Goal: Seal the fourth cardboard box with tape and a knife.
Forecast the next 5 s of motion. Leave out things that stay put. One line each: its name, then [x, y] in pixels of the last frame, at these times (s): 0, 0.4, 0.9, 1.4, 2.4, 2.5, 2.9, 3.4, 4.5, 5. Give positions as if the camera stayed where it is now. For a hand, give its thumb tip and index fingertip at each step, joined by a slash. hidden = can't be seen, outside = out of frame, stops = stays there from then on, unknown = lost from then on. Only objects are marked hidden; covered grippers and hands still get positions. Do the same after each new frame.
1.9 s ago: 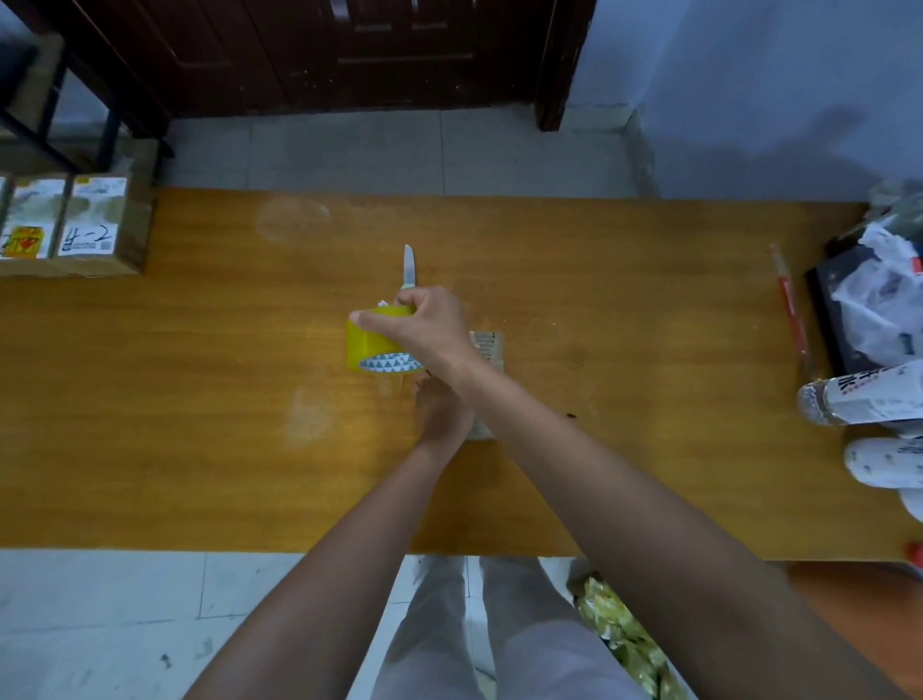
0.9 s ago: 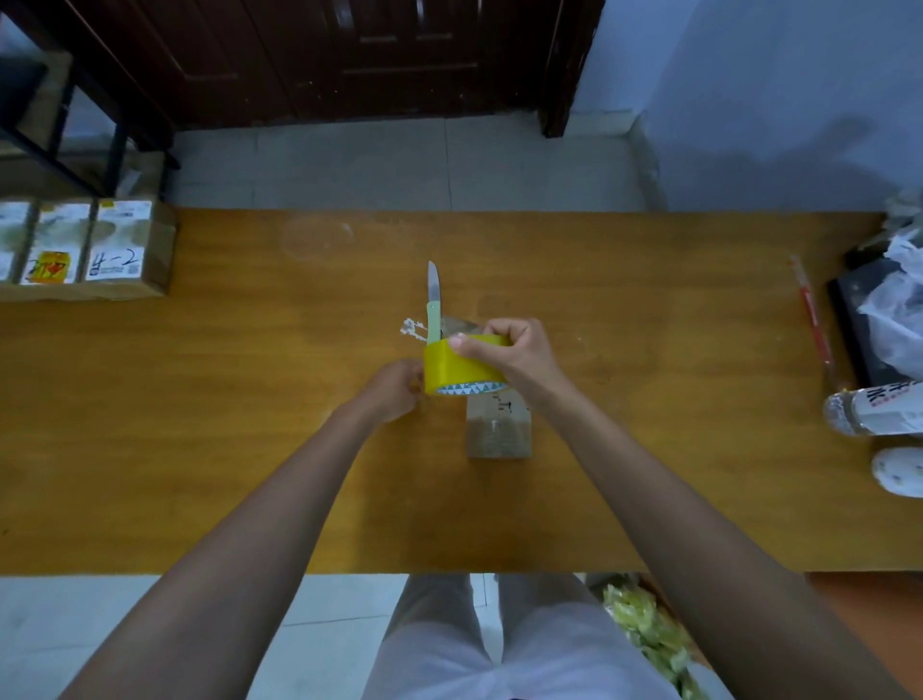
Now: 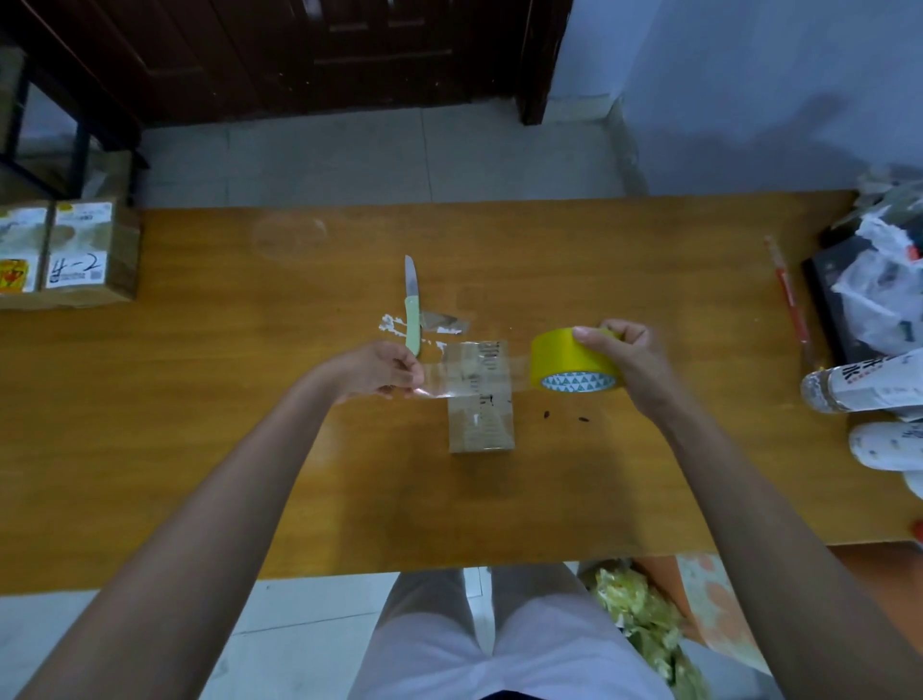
yellow tape roll: [574, 361] [576, 371] [567, 381] [551, 393] [500, 396] [502, 400] [527, 391] [545, 392] [604, 383] [604, 385]
small cardboard box: [479, 397] [479, 397] [479, 397] [479, 397] [437, 390] [437, 389] [438, 388] [397, 392] [371, 391] [377, 403]
left hand: [420, 383]/[421, 384] [428, 391]/[430, 388] [429, 394]/[430, 389] [439, 392]/[443, 383] [477, 429]/[404, 387] [478, 428]/[403, 388] [473, 426]/[401, 391] [434, 431]/[355, 401] [413, 426]/[329, 400] [362, 365]/[304, 369]
right hand: [576, 331]/[607, 355] [575, 344]/[601, 361] [559, 360]/[593, 377] [553, 370]/[569, 389] [504, 372]/[516, 384] [494, 399]/[514, 388] [557, 408]/[548, 380] [588, 402]/[570, 381] [646, 393]/[628, 373] [633, 407]/[619, 368]

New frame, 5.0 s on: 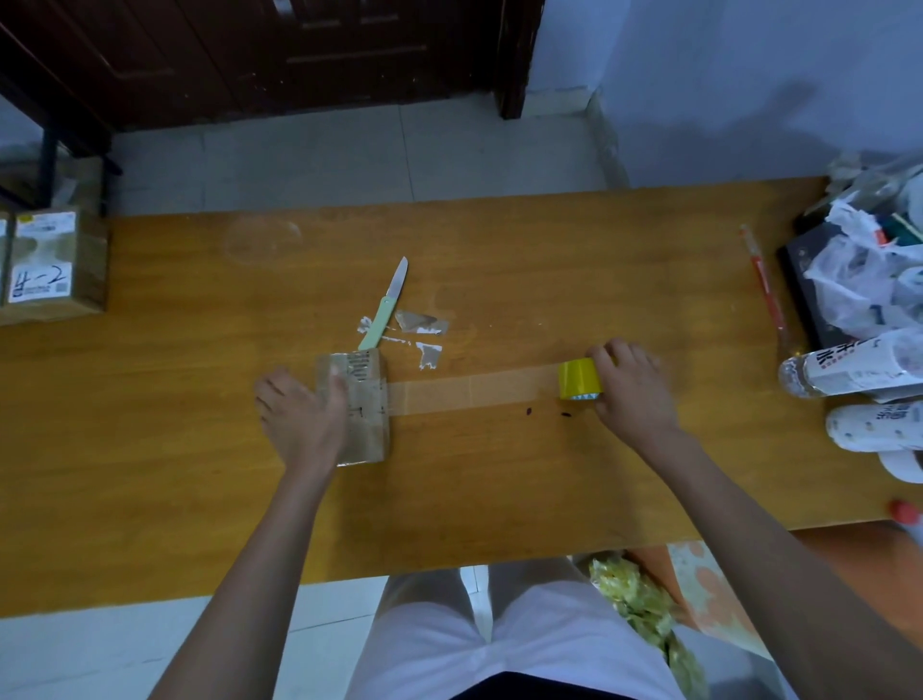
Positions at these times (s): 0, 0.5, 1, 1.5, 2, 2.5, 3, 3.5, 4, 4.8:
knife with pale green handle: [387, 303] [387, 303] [391, 296] [451, 310] [401, 431] [403, 429] [404, 430] [403, 428] [411, 443] [437, 303]
left hand: [339, 369]/[281, 375] [328, 358]/[321, 374] stops
right hand: [614, 401]/[599, 362] [507, 354]/[518, 339] [375, 314]/[396, 322] [440, 326]/[440, 358] [397, 435]/[401, 463] [397, 432]/[404, 458] [397, 434]/[405, 460] [397, 433]/[405, 459] [404, 447]/[412, 472] [432, 306]/[447, 308]

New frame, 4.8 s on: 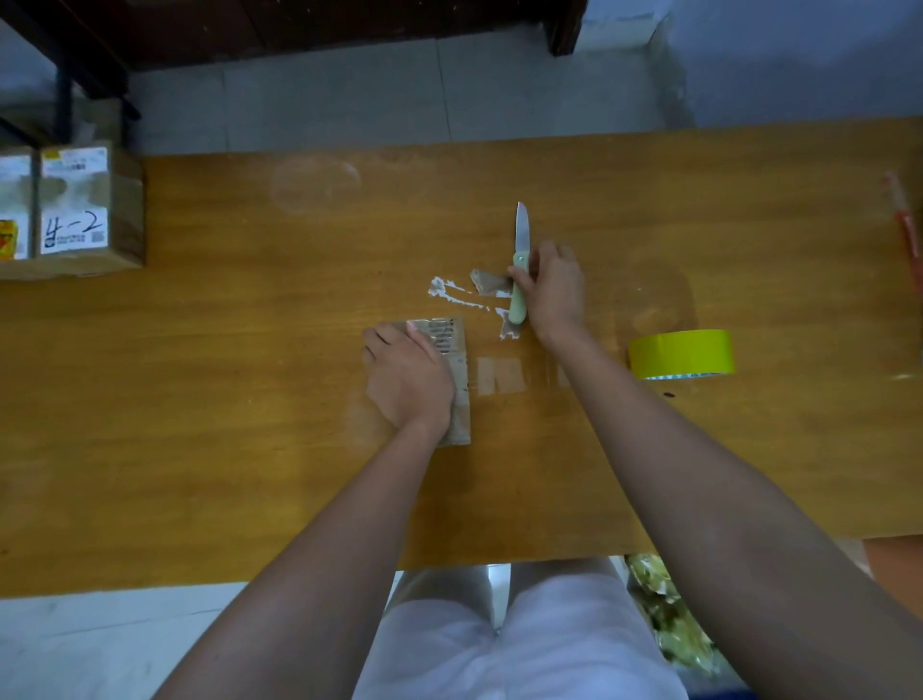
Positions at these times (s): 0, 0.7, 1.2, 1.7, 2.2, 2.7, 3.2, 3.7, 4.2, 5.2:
yellow tape roll: [681, 355] [681, 355] [681, 355] [681, 355] [681, 355] [681, 355] [681, 355] [681, 355] [681, 355] [641, 359]
small cardboard box: [437, 380] [433, 380] [430, 381] [415, 381] [454, 375] [557, 319] [586, 332] [578, 340] [507, 379] [435, 380]
left hand: [405, 325]/[393, 338] [389, 322]/[385, 338] [381, 320]/[384, 341] [368, 324]/[384, 344] [412, 316]/[411, 333] [526, 274]/[531, 286] [553, 281]/[566, 290] [512, 299]/[552, 299] [498, 359]/[488, 362] [439, 366]/[410, 367]
right hand: [514, 266]/[532, 269] [464, 379]/[479, 370] [458, 369]/[461, 373] [428, 358]/[442, 381] [445, 360]/[461, 358] [576, 279]/[559, 307] [605, 292]/[572, 311] [620, 296]/[569, 302] [613, 331]/[602, 327] [619, 334]/[685, 351]

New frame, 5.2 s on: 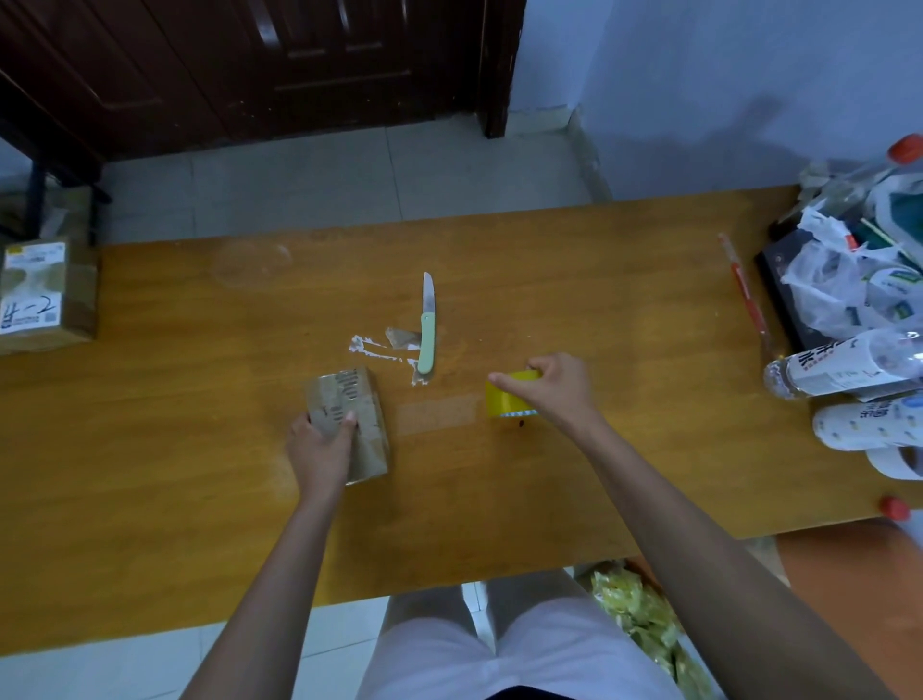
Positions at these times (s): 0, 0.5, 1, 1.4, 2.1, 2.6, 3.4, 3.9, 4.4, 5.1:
yellow tape roll: [516, 394] [494, 397] [512, 360] [521, 347] [516, 348] [505, 367] [527, 398] [527, 394] [518, 397] [519, 397]
small cardboard box: [350, 424] [349, 422] [348, 423] [406, 420] [392, 422] [392, 422] [392, 422] [392, 422] [392, 422] [401, 420]
left hand: [354, 411]/[332, 415] [349, 410]/[325, 415] [349, 410]/[323, 415] [413, 408]/[378, 410] [463, 413]/[459, 394] [415, 402]/[405, 389] [348, 413]/[330, 410] [355, 411]/[336, 408] [367, 409]/[353, 405] [385, 420]/[365, 404]
right hand: [490, 374]/[543, 385] [483, 371]/[522, 391] [519, 327]/[536, 361] [531, 306]/[557, 343] [556, 300]/[547, 365] [526, 322]/[508, 354] [509, 373]/[553, 390] [507, 371]/[551, 394] [498, 378]/[536, 390] [500, 376]/[540, 387]

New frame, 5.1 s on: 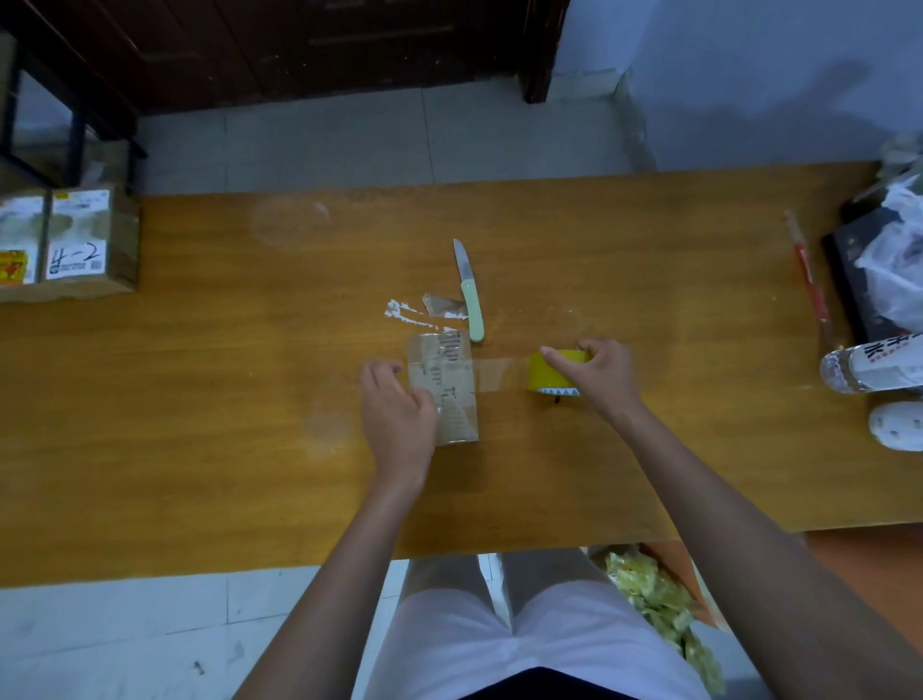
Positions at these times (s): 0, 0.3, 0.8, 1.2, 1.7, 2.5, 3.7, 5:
yellow tape roll: [558, 372] [556, 373] [583, 375] [579, 387] [560, 361] [503, 293] [507, 282] [558, 270]
small cardboard box: [444, 387] [447, 384] [458, 387] [456, 388] [437, 365] [394, 266] [450, 277] [402, 257]
left hand: [421, 387]/[401, 370] [481, 390]/[414, 367] [487, 400]/[420, 378] [501, 405]/[408, 365] [468, 386]/[381, 351] [360, 292]/[397, 258] [393, 282]/[406, 283] [402, 285]/[412, 287]
right hand: [541, 350]/[584, 363] [542, 351]/[580, 366] [566, 353]/[621, 372] [560, 364]/[608, 384] [551, 391]/[581, 349] [541, 295]/[530, 270] [541, 286]/[523, 267] [612, 276]/[589, 243]

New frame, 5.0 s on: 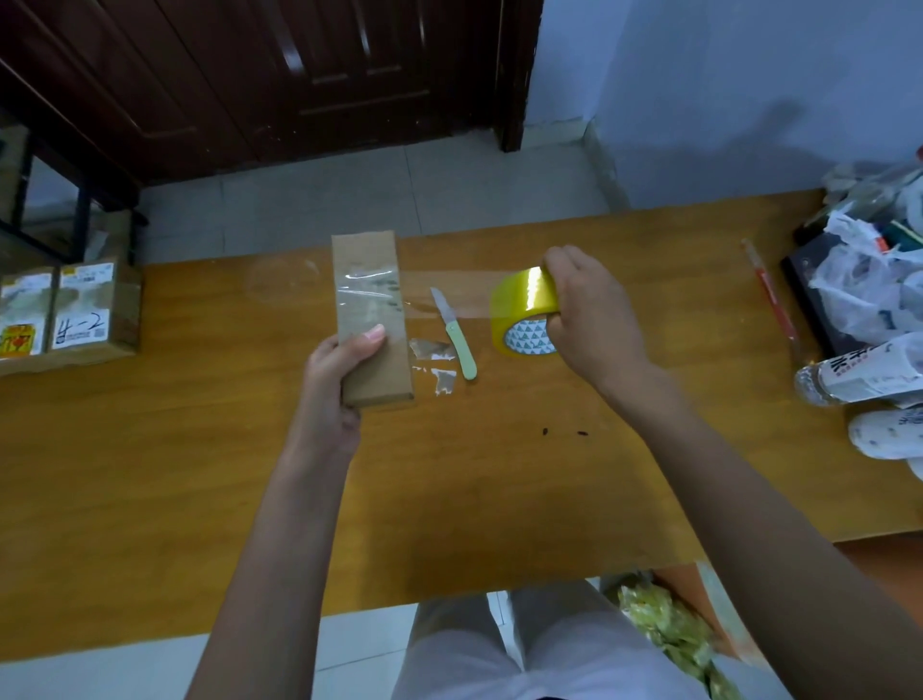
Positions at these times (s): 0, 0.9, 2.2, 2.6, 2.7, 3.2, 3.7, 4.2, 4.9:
yellow tape roll: [526, 312] [474, 300] [484, 281] [515, 287] [504, 294] [472, 295] [479, 305] [485, 342] [498, 371]
small cardboard box: [371, 319] [380, 295] [395, 303] [364, 291] [364, 289] [373, 289] [394, 290] [420, 341] [403, 394]
left hand: [381, 337]/[392, 337] [350, 307]/[409, 274] [431, 333]/[355, 307] [371, 313]/[384, 307] [366, 312]/[384, 292] [345, 316]/[395, 276] [362, 318]/[426, 283] [381, 332]/[412, 337] [418, 363]/[424, 377]
right hand: [576, 314]/[551, 287] [516, 299]/[491, 267] [512, 294]/[516, 268] [560, 289]/[537, 253] [552, 292]/[529, 255] [530, 296]/[496, 258] [533, 292]/[497, 272] [528, 320]/[501, 309] [543, 376]/[524, 347]

